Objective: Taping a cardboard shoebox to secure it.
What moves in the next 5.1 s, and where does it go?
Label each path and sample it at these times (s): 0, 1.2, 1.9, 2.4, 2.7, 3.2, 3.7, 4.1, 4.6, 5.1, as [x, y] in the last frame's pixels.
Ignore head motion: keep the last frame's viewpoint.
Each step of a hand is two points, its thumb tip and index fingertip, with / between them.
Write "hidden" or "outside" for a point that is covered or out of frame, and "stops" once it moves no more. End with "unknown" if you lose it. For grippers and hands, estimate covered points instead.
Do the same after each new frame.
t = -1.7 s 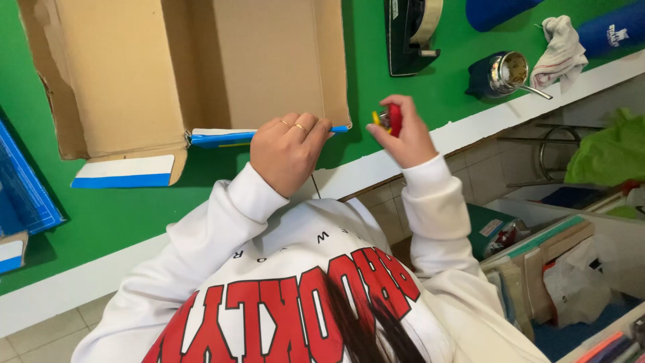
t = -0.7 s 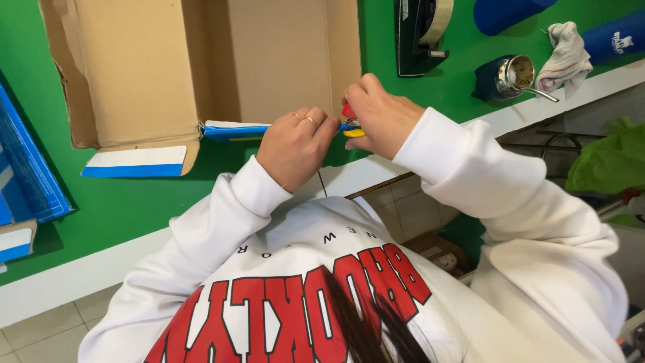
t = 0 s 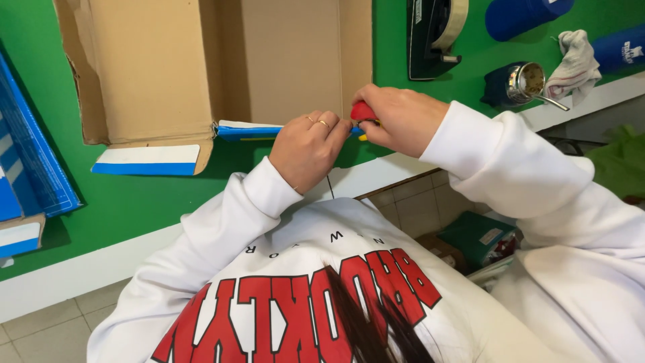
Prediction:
blue Adidas cardboard shoebox: [217, 67] [220, 61] [218, 62] [227, 63] stops
small red and yellow stapler: [362, 119] [360, 129] [383, 112] [366, 122] [365, 122] [387, 116] [376, 142] [376, 133] [369, 130] [374, 133]
left hand: [339, 137]/[343, 127] [338, 142]/[339, 135] [335, 147]/[359, 129] [333, 145]/[356, 127] [332, 144]/[357, 127] [332, 146]/[356, 125] [333, 142]/[352, 124] [338, 143]/[347, 134] stops
right hand: [362, 131]/[360, 105] [358, 146]/[373, 123] [374, 110]/[376, 84] [365, 123]/[366, 89] [365, 125]/[366, 90] [382, 109]/[394, 82] [374, 156]/[371, 125] [373, 137]/[381, 108] [361, 156]/[364, 113] [364, 157]/[364, 112]

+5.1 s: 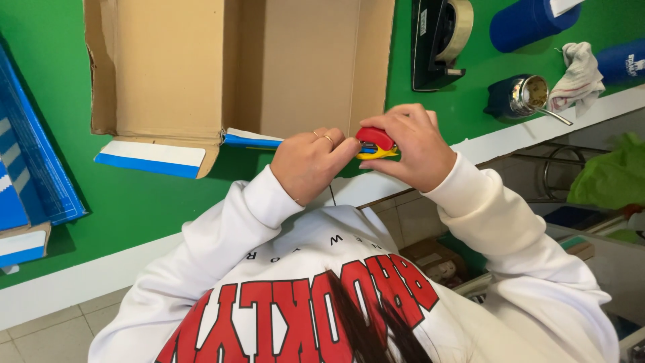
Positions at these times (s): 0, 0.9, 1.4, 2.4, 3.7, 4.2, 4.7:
blue Adidas cardboard shoebox: [234, 71] [245, 64] [249, 69] [247, 65] [252, 65] [251, 75] [247, 81]
small red and yellow stapler: [376, 143] [378, 145] [349, 139] [330, 140] [269, 137] [389, 94] [361, 109]
left hand: [340, 158]/[350, 148] [289, 147]/[288, 136] [273, 138]/[268, 139] [248, 140]/[247, 129] [241, 148]/[249, 133] [254, 145]/[252, 134] [270, 138]/[274, 136]
right hand: [366, 167]/[366, 123] [366, 162]/[365, 137] [343, 160]/[341, 124] [324, 153]/[320, 129] [264, 150]/[257, 126] [367, 133]/[363, 73] [352, 123]/[355, 91]

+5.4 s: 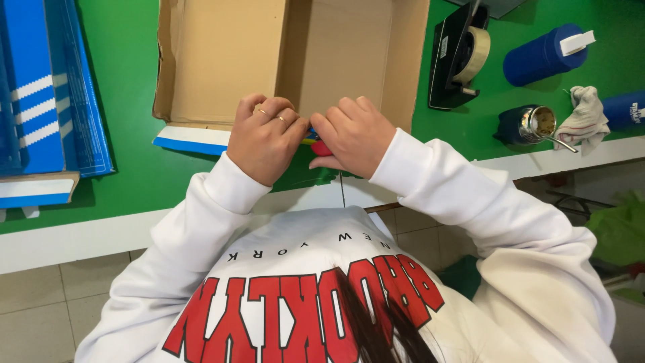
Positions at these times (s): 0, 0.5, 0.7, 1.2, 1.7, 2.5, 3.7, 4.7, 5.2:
blue Adidas cardboard shoebox: [287, 63] [294, 55] [293, 61] [292, 62] [291, 62] [302, 51] [241, 49] [267, 46] [274, 42]
small red and yellow stapler: [319, 145] [317, 141] [322, 144] [378, 156] [374, 149] [423, 149] [427, 155] stops
left hand: [300, 130]/[302, 124] [299, 136]/[304, 122] [300, 136]/[306, 125] [300, 133]/[306, 128] [299, 135]/[306, 128] [304, 146]/[312, 124] [139, 122]/[119, 90] [185, 150]/[182, 131] [197, 160]/[184, 127]
right hand: [315, 168]/[318, 120] [317, 151]/[324, 133] [318, 161]/[325, 133] [376, 172]/[386, 142] [369, 155]/[379, 141] [405, 157]/[430, 130] [339, 150]/[366, 101] [333, 10]/outside outside

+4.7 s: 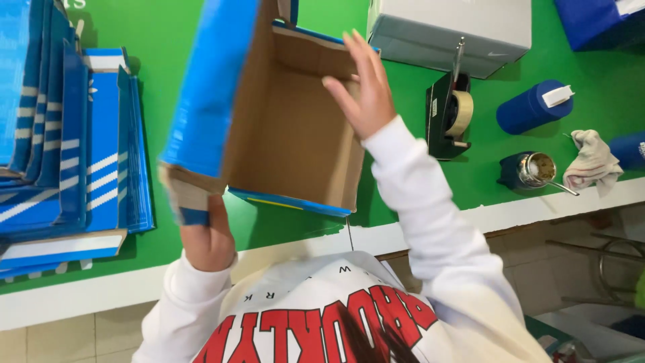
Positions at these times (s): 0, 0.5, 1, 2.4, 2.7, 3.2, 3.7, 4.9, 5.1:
blue Adidas cardboard shoebox: [272, 116] [280, 111] [308, 122] [304, 117] [312, 114] [292, 108] [305, 109] [305, 99] [307, 95]
left hand: [211, 199]/[209, 184] [218, 206]/[209, 180] [283, 218]/[302, 194] [276, 208]/[247, 149] [299, 224]/[272, 180] [338, 188]/[315, 152] [341, 178]/[333, 146] [344, 172]/[349, 157] [345, 170]/[351, 156]
right hand: [326, 84]/[349, 36] outside [394, 29]/[387, 18] [366, 157]/[357, 142] [359, 143]/[349, 123] [378, 136]/[360, 118] [351, 173]/[357, 162] [478, 139]/[482, 136] [472, 140]/[466, 140]

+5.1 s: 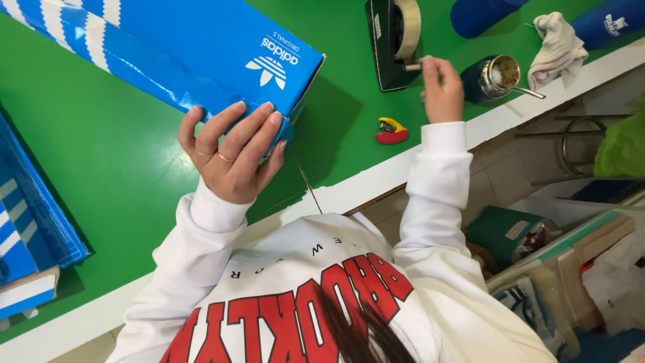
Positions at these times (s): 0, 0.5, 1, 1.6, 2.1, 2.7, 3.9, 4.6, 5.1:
blue Adidas cardboard shoebox: [186, 50] [181, 47] [181, 48] [185, 51] [182, 51] [177, 53] [184, 53] [183, 51] [170, 46]
piece of clear tape: hidden hidden hidden [412, 84] [371, 116] [283, 126] [277, 124] [282, 128] hidden
left hand: [279, 135]/[278, 117] [279, 138]/[278, 118] [279, 138]/[276, 121] [279, 138]/[274, 136] [279, 139]/[275, 136] [271, 140]/[271, 137] [278, 147]/[275, 122] [293, 146]/[278, 120] [278, 123]/[276, 126]
right hand: [428, 61]/[422, 62] [413, 65]/[412, 67] [425, 82]/[421, 90] [419, 83]/[415, 84] [381, 111]/[379, 116] [295, 127]/[291, 129] [286, 127]/[290, 134] [288, 137]/[300, 143] [424, 60]/[428, 64]

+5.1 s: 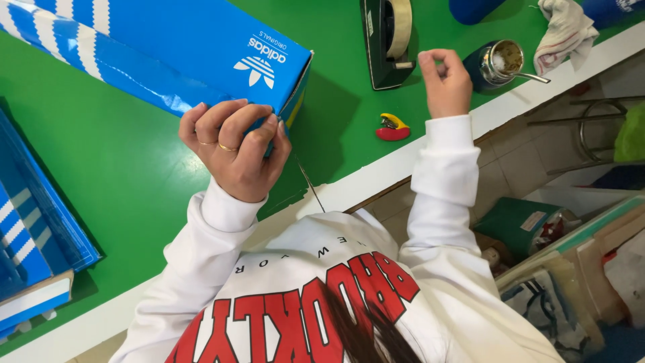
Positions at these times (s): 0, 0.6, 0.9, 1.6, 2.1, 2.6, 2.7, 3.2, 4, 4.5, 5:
blue Adidas cardboard shoebox: [166, 52] [169, 48] [172, 48] [182, 64] [188, 67] [190, 65] [188, 65] [190, 67] [184, 67] [170, 58] [172, 57]
piece of clear tape: hidden hidden [405, 80] [346, 130] [271, 145] [278, 144] [277, 141] [271, 144] [271, 147] hidden hidden
left hand: [276, 123]/[274, 126] [280, 124]/[275, 123] [282, 131]/[275, 123] [269, 151]/[258, 133] [264, 155]/[243, 142] [283, 161]/[277, 141] [290, 166]/[276, 138] [291, 180]/[263, 131] [290, 159]/[264, 131] [271, 135]/[265, 143] [285, 146]/[259, 122]
right hand: [425, 53]/[429, 57] [412, 65]/[409, 64] [415, 85]/[408, 81] [360, 120]/[357, 127] [283, 142]/[283, 149] [282, 142]/[286, 149] [282, 142]/[283, 149] [281, 148]/[282, 152] [282, 151]/[296, 158] [298, 158]/[305, 164] [412, 75]/[418, 72]

